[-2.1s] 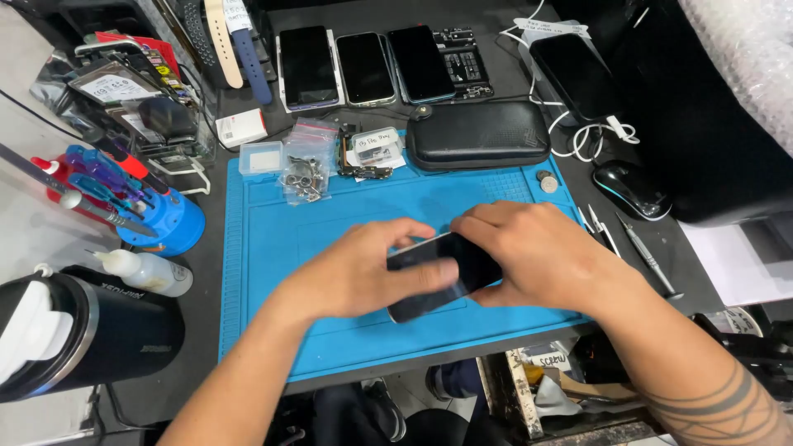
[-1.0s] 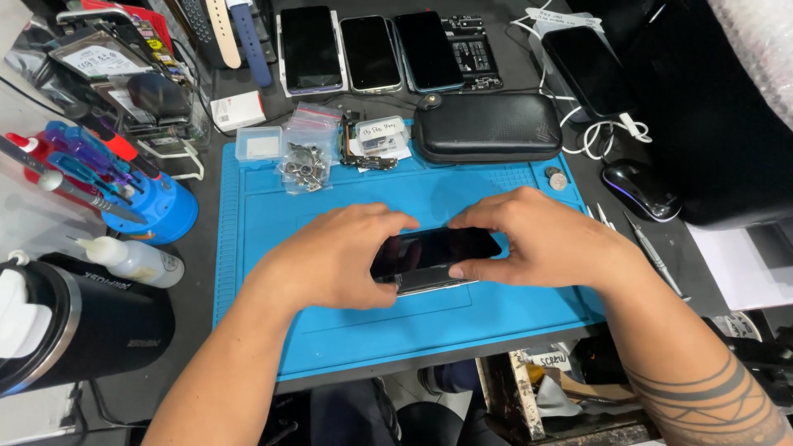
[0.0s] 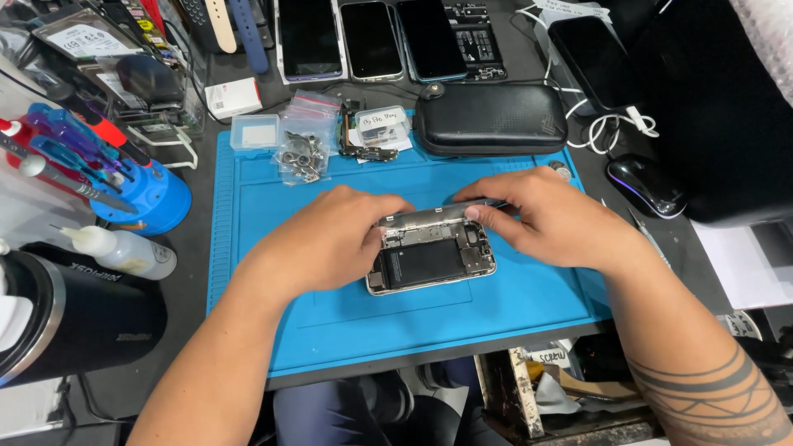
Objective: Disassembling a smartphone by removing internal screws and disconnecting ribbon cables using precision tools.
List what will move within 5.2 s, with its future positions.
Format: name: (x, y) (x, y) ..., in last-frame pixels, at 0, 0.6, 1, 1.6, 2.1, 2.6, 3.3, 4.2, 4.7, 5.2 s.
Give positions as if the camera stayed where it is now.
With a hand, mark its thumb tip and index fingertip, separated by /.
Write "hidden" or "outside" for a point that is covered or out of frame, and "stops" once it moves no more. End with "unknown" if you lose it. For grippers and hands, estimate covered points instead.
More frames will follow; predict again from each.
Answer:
white smartphone with hinged-open black screen: (430, 254) (426, 255) (421, 258) (456, 213) (468, 213) (467, 210) (378, 266) (432, 250) (431, 257) (439, 248)
silver precision screwdriver: (79, 187) (79, 187) (79, 187) (75, 153) (92, 153) (51, 123) (117, 83) (669, 221) (658, 264) (652, 268)
silver precision screwdriver: (649, 242) (649, 242) (649, 242) (649, 242) (649, 242) (649, 242) (649, 242) (649, 242) (649, 242) (679, 235)
left hand: (376, 228)/(408, 204) (408, 210)/(413, 218) (399, 219)/(412, 227) (369, 209)/(386, 217) (320, 249)/(334, 250) (320, 261)/(332, 262) (368, 208)/(376, 213) (417, 213)/(427, 217) (410, 223)/(417, 222) (421, 217)/(426, 212)
right hand: (470, 209)/(452, 207) (470, 214)/(450, 208) (376, 215)/(379, 172) (95, 164)/(129, 174) (115, 170)/(108, 167) (69, 147)/(72, 141) (130, 112)/(100, 117) (662, 235)/(653, 202) (649, 282)/(651, 256) (681, 255)/(685, 247)

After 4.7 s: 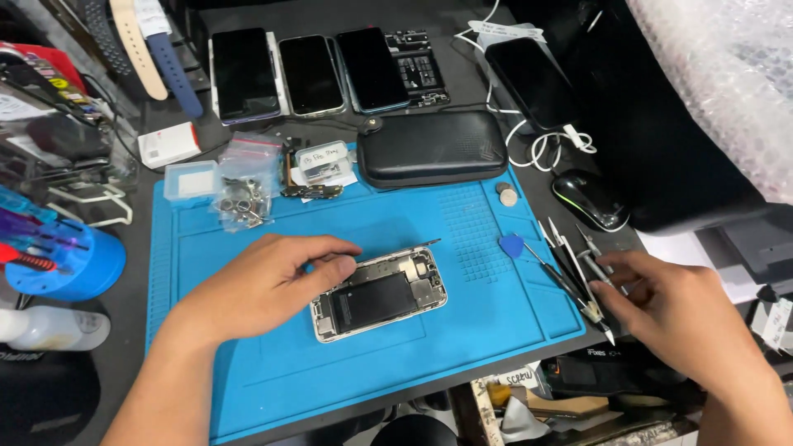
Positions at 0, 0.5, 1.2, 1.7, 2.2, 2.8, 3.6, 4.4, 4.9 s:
silver precision screwdriver: (595, 249) (619, 248) (386, 255) (347, 259) stops
left hand: (350, 265)/(363, 258) (360, 258)/(372, 247) (357, 253)/(321, 288) (359, 250)/(312, 287) (360, 249)/(307, 282) (360, 249)/(310, 286) (361, 248)/(319, 287) (360, 247)/(313, 285) (360, 248)/(313, 285)
right hand: (600, 293)/(600, 265) (630, 261)/(633, 251) (428, 283)/(441, 193) (380, 274)/(377, 235) (382, 270)/(379, 234) (370, 278)/(378, 241) (388, 259)/(369, 230) (377, 269)/(370, 237) (385, 266)/(371, 236)

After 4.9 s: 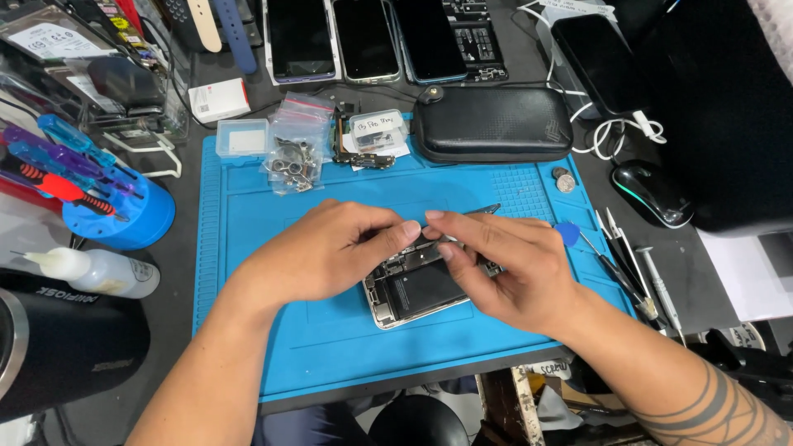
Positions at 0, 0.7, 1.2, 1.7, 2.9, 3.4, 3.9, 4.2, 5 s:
silver precision screwdriver: (442, 240) (444, 235) (441, 238) (601, 249) (554, 256) (551, 254) (564, 260) (599, 258) (442, 251)
left hand: (418, 228)/(365, 261) (418, 226)/(372, 264) (417, 227)/(386, 267) (414, 227)/(410, 259) (416, 230)/(404, 265) (415, 231)/(389, 269) (417, 232)/(395, 268) (416, 230)/(394, 268) (399, 229)/(383, 266)
right hand: (446, 249)/(436, 217) (442, 246)/(439, 211) (442, 248)/(435, 215) (614, 264)/(681, 251) (564, 281)/(535, 219) (568, 280)/(523, 218) (578, 289)/(529, 220) (601, 277)/(588, 260) (432, 264)/(435, 230)

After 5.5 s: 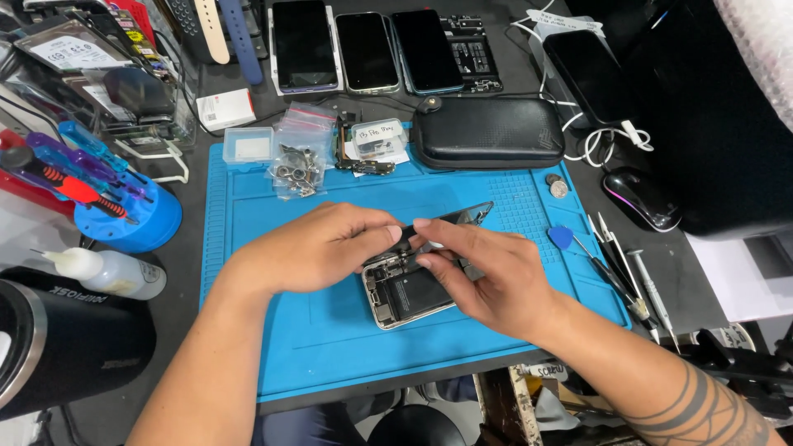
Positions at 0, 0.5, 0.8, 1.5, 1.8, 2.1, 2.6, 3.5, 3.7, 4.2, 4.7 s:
silver precision screwdriver: (430, 248) (427, 252) (424, 252) (420, 244) (422, 242) (423, 240) (421, 244) (560, 254) (547, 257) (537, 257) (538, 259)
left hand: (390, 231)/(399, 265) (389, 229)/(407, 254) (390, 230)/(411, 247) (390, 229)/(411, 249) (391, 231)/(408, 250) (394, 226)/(409, 253) (391, 231)/(400, 258) (399, 233)/(407, 257) (398, 233)/(411, 247) (398, 235)/(410, 253) (399, 235)/(410, 254)
right hand: (425, 254)/(414, 220) (421, 258)/(415, 223) (416, 260)/(404, 229) (418, 250)/(405, 221) (420, 248)/(401, 217) (422, 247)/(404, 216) (417, 247)/(396, 218) (565, 275)/(588, 287) (556, 277)/(570, 281) (551, 278)/(519, 227) (555, 285)/(507, 224)

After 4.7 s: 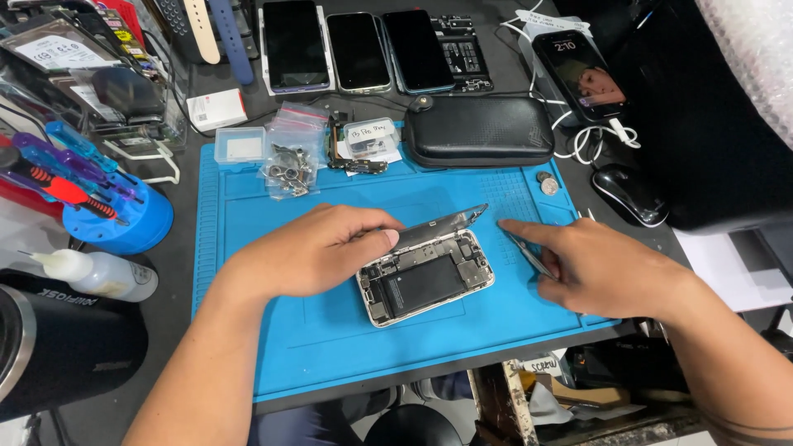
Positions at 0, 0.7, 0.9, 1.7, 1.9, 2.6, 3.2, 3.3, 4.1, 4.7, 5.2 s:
silver precision screwdriver: (530, 256) (536, 220) (489, 225) (433, 227) (426, 219) (425, 222) (429, 221) (427, 223) (427, 225) (428, 227) (433, 229)
left hand: (392, 235)/(404, 253) (393, 227)/(358, 255) (391, 226)/(373, 262) (393, 224)/(356, 252) (393, 224)/(358, 255) (392, 224)/(361, 257) (393, 225)/(363, 257) (393, 225)/(371, 260) (394, 226)/(356, 253) stops
right hand: (547, 282)/(499, 223) (525, 236)/(532, 193) (480, 239)/(474, 197) (427, 238)/(420, 194) (421, 231)/(413, 189) (426, 232)/(407, 193) (427, 233)/(415, 190) (425, 235)/(413, 193) (428, 232)/(417, 193) (427, 238)/(412, 199) (427, 239)/(419, 199)

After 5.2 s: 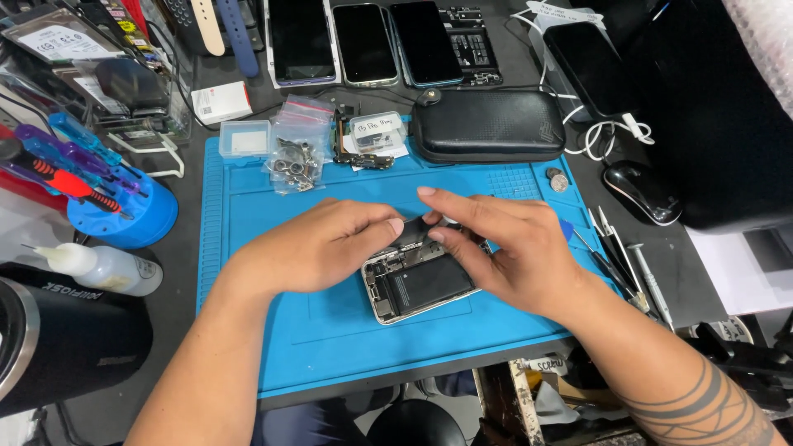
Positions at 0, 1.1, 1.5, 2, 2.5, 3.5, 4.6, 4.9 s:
silver precision screwdriver: (441, 224) (562, 226) (559, 225) (574, 241) (590, 258) (492, 214) (488, 215) (483, 221)
left hand: (401, 221)/(364, 252) (401, 221)/(367, 251) (401, 223)/(364, 250) (399, 222)/(369, 255) (399, 221)/(367, 251) (400, 221)/(383, 258) (401, 223)/(378, 258) (402, 222)/(372, 256)
right hand: (435, 235)/(427, 194) (573, 242)/(587, 245) (579, 242)/(546, 203) (573, 242)/(522, 201) (626, 270)/(591, 261) (483, 231)/(490, 191) (480, 229)/(480, 194) (459, 240)/(483, 193)

